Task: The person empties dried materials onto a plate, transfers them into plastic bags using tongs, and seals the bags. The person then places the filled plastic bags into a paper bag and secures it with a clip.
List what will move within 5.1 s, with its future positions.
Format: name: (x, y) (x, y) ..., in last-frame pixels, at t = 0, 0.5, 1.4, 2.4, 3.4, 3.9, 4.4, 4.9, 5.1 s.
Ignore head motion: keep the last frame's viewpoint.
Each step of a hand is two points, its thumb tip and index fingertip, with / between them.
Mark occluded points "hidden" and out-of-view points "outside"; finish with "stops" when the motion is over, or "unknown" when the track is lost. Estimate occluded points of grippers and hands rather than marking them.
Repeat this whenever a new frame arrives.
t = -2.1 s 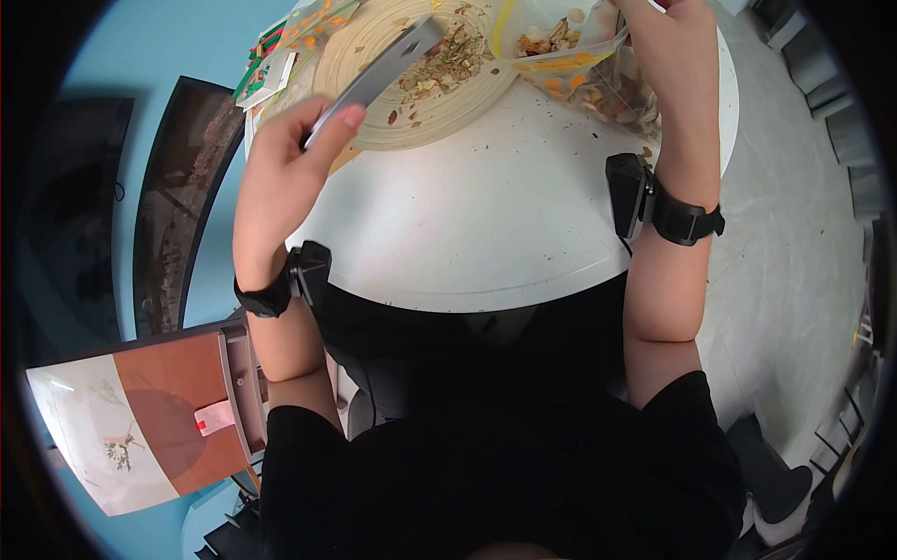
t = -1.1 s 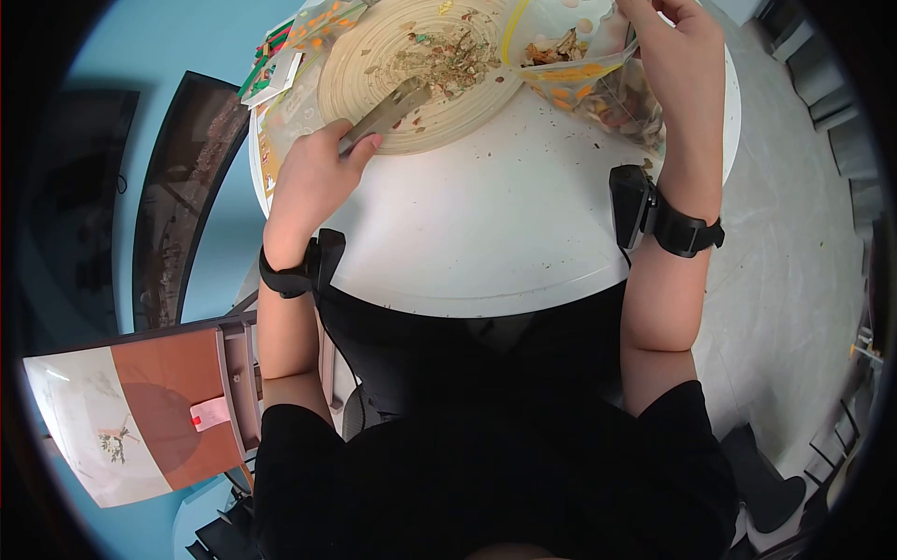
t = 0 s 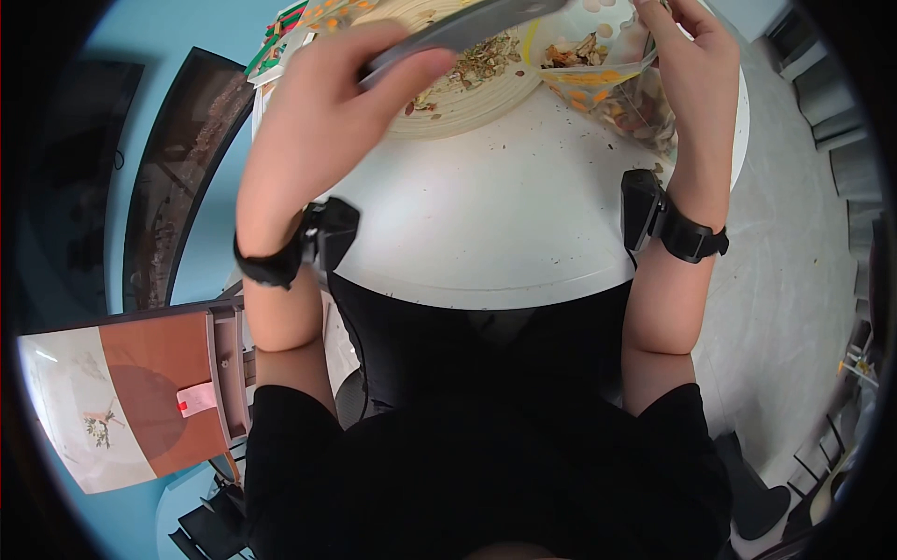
metal tongs: (455, 31) (374, 109) (364, 87) (401, 35) outside (373, 53) hidden hidden hidden
orange-dotted zip bag of dried herbs: (607, 77) (612, 75) (614, 83) (633, 76) (621, 69) (633, 64) (574, 205) (427, 266) (420, 324)
left hand: (441, 61)/(404, 74) (368, 134)/(334, 149) (354, 112)/(326, 136) (401, 51)/(372, 59) outside/(369, 19) (366, 72)/(338, 78) (441, 148)/(438, 110) (290, 219)/(309, 181) (288, 249)/(302, 229)
right hand: outside outside (658, 5)/outside (685, 17)/outside outside outside (593, 58)/(555, 35) (568, 215)/(584, 186) (545, 285)/(566, 257)

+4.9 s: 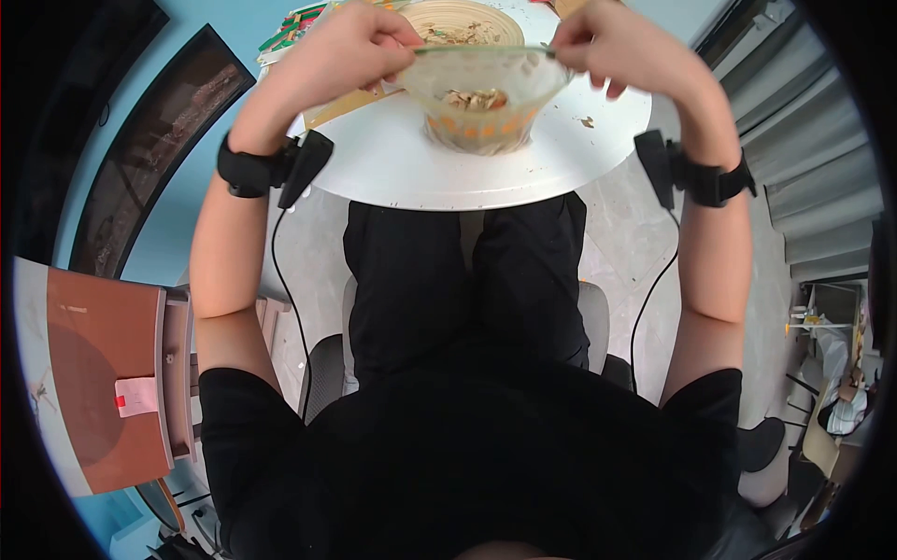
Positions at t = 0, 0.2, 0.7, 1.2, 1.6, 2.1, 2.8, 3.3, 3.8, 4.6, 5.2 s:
orange-dotted zip bag of dried herbs: (481, 101) (480, 126) (472, 137) (484, 154) (474, 134) (471, 117) (473, 117) (481, 98) (471, 78) (461, 86) (451, 82)
left hand: (404, 55)/(408, 51) (396, 71)/(397, 73) (382, 194)/(395, 124) (406, 154)/(404, 145) (385, 98)/(374, 110) (389, 85)/(368, 101) (483, 72)/(466, 68) (491, 56)/(474, 60) (482, 40)/(464, 44) (469, 42)/(462, 41) (417, 54)/(402, 56)
right hand: (562, 57)/(562, 60) (568, 45)/(567, 59) (555, 99)/(549, 94) (544, 162)/(555, 137) (549, 90)/(560, 96) (539, 74)/(541, 89) (529, 72)/(523, 73) (535, 53)/(532, 61) (508, 35)/(507, 42) (489, 42)/(488, 49) (494, 55)/(502, 55)

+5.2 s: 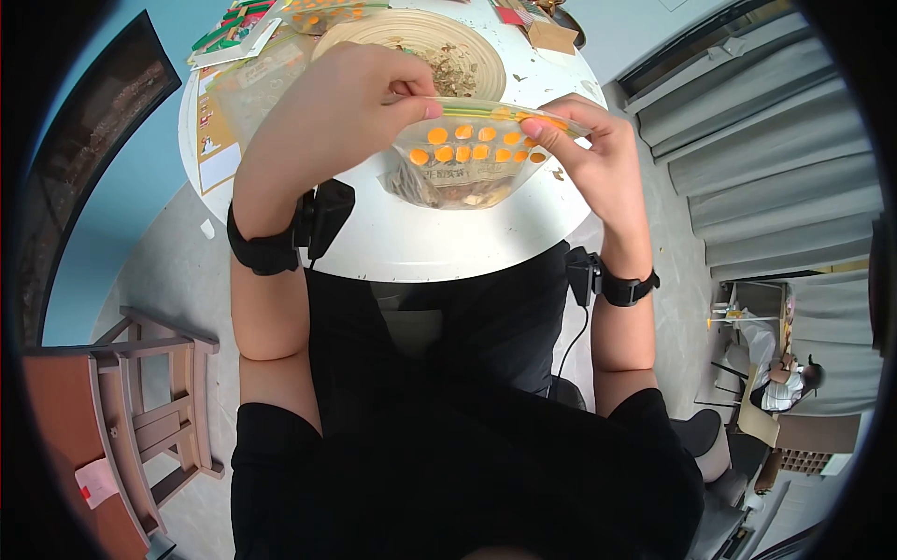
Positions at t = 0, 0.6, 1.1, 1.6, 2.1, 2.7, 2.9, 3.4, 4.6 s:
orange-dotted zip bag of dried herbs: (467, 154) (460, 153) (456, 157) (450, 160) (437, 150) (428, 157) (425, 151) (427, 148) (454, 173)
left hand: (433, 110)/(406, 105) (422, 102)/(395, 102) (439, 110)/(410, 102) (426, 103)/(394, 106) (421, 88)/(394, 89) (402, 97)/(382, 95) (397, 105)/(381, 100) (421, 96)/(401, 96) (454, 129)/(424, 127)
right hand: (524, 128)/(527, 125) (511, 125)/(520, 121) (468, 114)/(483, 114) (447, 118)/(466, 118) (448, 108)/(463, 102) (463, 117)/(473, 109) (471, 111)/(484, 106) (480, 110)/(495, 107) (512, 131)/(527, 121)

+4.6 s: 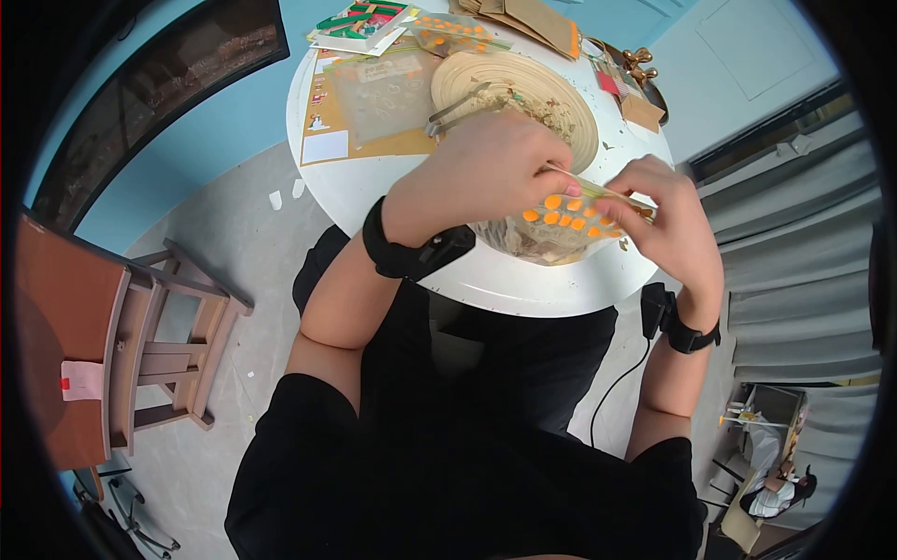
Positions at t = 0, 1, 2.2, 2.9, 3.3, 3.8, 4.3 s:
orange-dotted zip bag of dried herbs: (547, 221) (492, 212) (405, 73) stops
brown paper bag with orange stripe: (540, 22) (540, 22) (536, 15) (633, 13) (61, 259) (320, 377) (323, 366)
left hand: (563, 186)/(538, 177) (470, 143)/(447, 148) (353, 106)/(352, 113) (338, 141)/(343, 137) (113, 435)/(141, 294) (312, 438)/(329, 380) (279, 395)/(271, 350)
right hand: (607, 200)/(620, 195) (580, 175)/(584, 166) (583, 52)/(579, 42) outside (364, 505)/(342, 502) (360, 457)/(348, 410) (395, 396)/(409, 376)

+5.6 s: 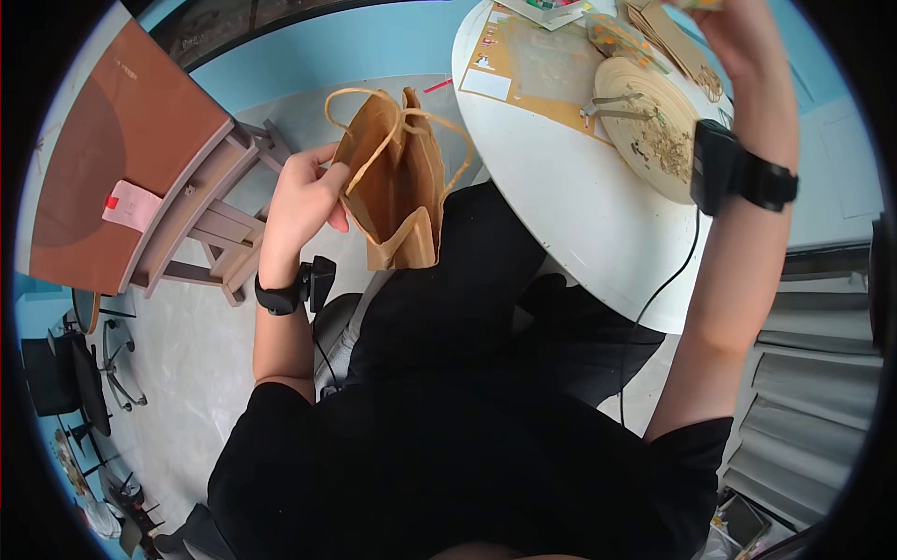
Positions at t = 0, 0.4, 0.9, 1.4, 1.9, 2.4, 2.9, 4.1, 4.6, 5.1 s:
orange-dotted zip bag of dried herbs: (694, 4) (435, 130) (458, 229) (446, 219) (411, 231) (400, 227) (398, 243) (460, 256) (514, 297) hidden
orange-dotted zip bag of dried herbs: (625, 42) (625, 42) (625, 42) (625, 42) (604, 32) (626, 20) (489, 226) (370, 251) (404, 246) hidden
brown paper bag with orange stripe: (397, 182) (403, 240) (391, 245) (453, 230) (433, 225) (410, 217) (414, 249) (453, 293) (504, 332) (711, 281)
left hand: (343, 167)/(365, 165) (322, 199)/(342, 191) (337, 198)/(357, 193) (368, 208)/(394, 181) (346, 191)/(367, 171) (314, 189)/(331, 170) (354, 223)/(363, 192) (287, 203)/(310, 155) (321, 193)/(375, 173) (757, 3)/(744, 41)

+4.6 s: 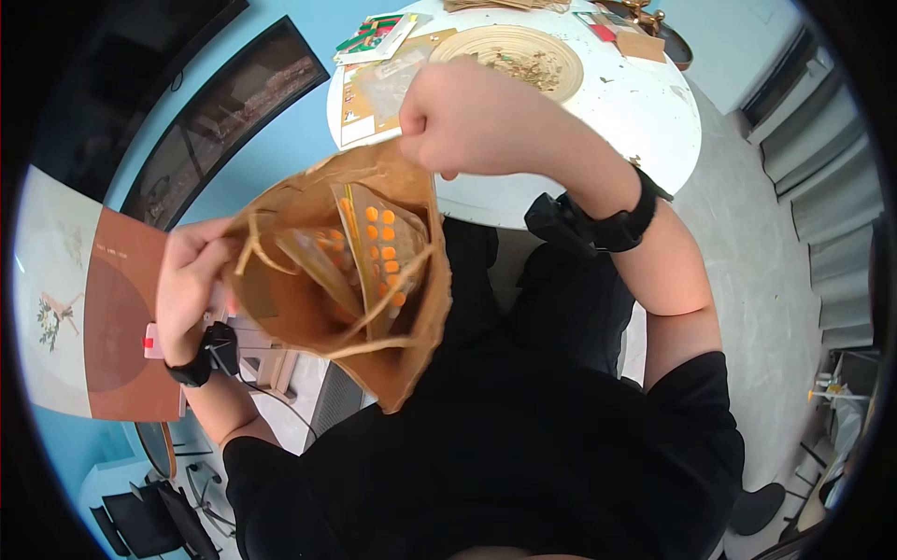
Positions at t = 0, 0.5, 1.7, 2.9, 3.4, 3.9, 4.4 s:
brown paper bag with orange stripe: (343, 266) (464, 131) (532, 124) (525, 129) (523, 131) (514, 141) (513, 143)
left hand: (225, 241)/(252, 222) outside (480, 106)/(470, 88) (447, 81)/(446, 76) (460, 144)/(428, 101) (464, 170)/(446, 130) (429, 104)/(431, 103)
right hand: (410, 137)/(438, 148) (603, 8)/(639, 61) (587, 119)/(585, 100) (669, 103)/(651, 89) (579, 170)/(589, 133) (563, 172)/(577, 142) (583, 118)/(595, 103)

